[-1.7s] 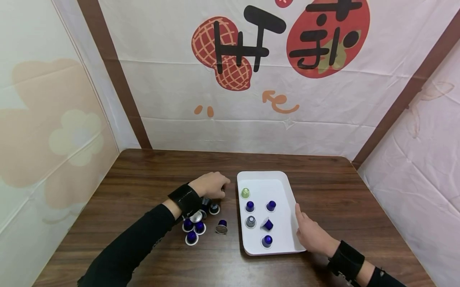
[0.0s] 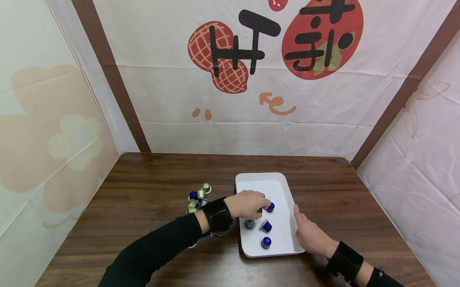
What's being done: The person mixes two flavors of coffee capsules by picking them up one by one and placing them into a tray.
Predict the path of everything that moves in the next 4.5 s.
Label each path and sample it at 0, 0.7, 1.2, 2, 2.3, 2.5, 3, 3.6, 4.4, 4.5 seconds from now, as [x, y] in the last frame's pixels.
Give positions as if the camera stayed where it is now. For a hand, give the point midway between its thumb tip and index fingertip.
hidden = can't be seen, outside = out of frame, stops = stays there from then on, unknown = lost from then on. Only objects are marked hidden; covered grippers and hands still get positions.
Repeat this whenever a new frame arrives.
blue coffee capsule: [221, 228] [221, 228] [221, 228] [223, 227] [224, 228] [223, 227] [228, 211] [245, 199] [258, 202] [261, 203]
left hand: [253, 212] [227, 200] [213, 216] [212, 229] [212, 230] [211, 229] [220, 213] [238, 201] [252, 197] [251, 196]

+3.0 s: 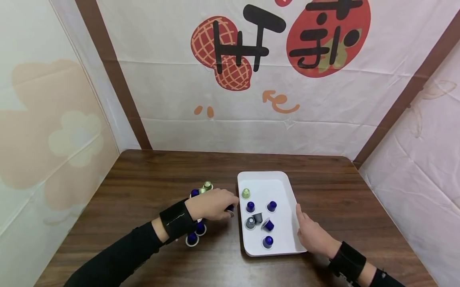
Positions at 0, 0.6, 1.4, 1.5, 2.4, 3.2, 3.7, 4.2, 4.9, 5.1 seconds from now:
blue coffee capsule: [230, 210] [247, 198] [260, 201] stops
green coffee capsule: [208, 186] [208, 186] [208, 186] [208, 186] [208, 186] [209, 187] [211, 185] [216, 181] [232, 181] [239, 184]
left hand: [223, 212] [240, 201] [254, 196] [253, 195] [211, 182] [202, 185] [204, 183] [210, 179] [223, 183] [230, 186]

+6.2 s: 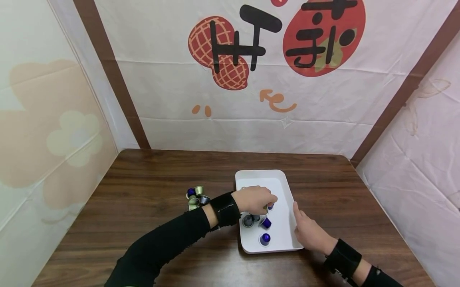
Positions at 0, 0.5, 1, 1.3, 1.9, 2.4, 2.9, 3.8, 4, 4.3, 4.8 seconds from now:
green coffee capsule: [199, 191] [199, 191] [199, 191] [199, 191] [199, 191] [202, 190] [203, 189] [207, 184] [210, 181] [217, 181] [233, 184]
left hand: [257, 209] [255, 205] [220, 189] [201, 187] [194, 189] [194, 191] [194, 191] [199, 186] [202, 184] [210, 185] [227, 186]

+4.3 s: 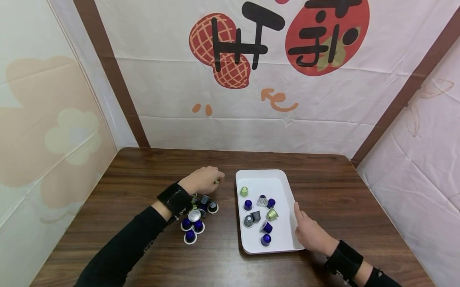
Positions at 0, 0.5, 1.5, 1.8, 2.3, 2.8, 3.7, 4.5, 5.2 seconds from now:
green coffee capsule: [217, 181] [234, 184] [257, 195] [257, 195] [252, 201] stops
blue coffee capsule: [191, 193] [191, 193] [191, 193] [191, 193] [191, 193] [191, 193] [191, 193] [191, 193] [199, 185]
left hand: [211, 185] [228, 187] [247, 196] [249, 197] [248, 192] [219, 181] [184, 194] [182, 196] [193, 188]

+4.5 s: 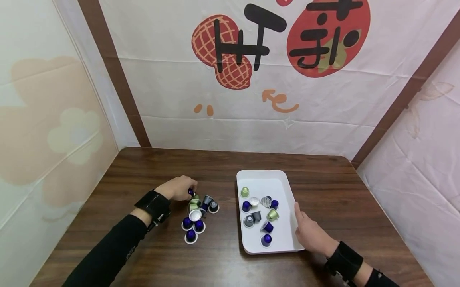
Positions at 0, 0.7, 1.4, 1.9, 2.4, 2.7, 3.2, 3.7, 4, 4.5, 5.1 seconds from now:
blue coffee capsule: [192, 192] [200, 185] [224, 182] [245, 182] [254, 185] [259, 188] [256, 192] stops
left hand: [183, 195] [195, 188] [218, 185] [237, 186] [246, 189] [250, 191] [248, 186] [229, 182] [221, 184] [206, 192] [201, 200]

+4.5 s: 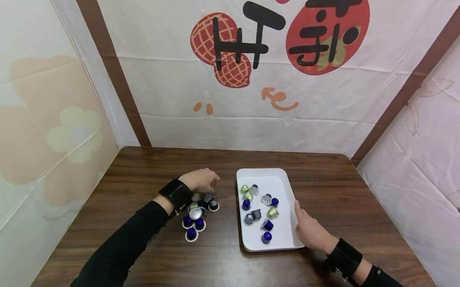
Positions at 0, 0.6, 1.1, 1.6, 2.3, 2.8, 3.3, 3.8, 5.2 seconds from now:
gray coffee capsule: [208, 199] [211, 197] [212, 196] [212, 189] [215, 184] [230, 184] [250, 189] [259, 195] [262, 205]
left hand: [206, 190] [201, 199] [203, 197] [204, 191] [210, 185] [226, 186] [243, 192] [253, 198] [219, 187]

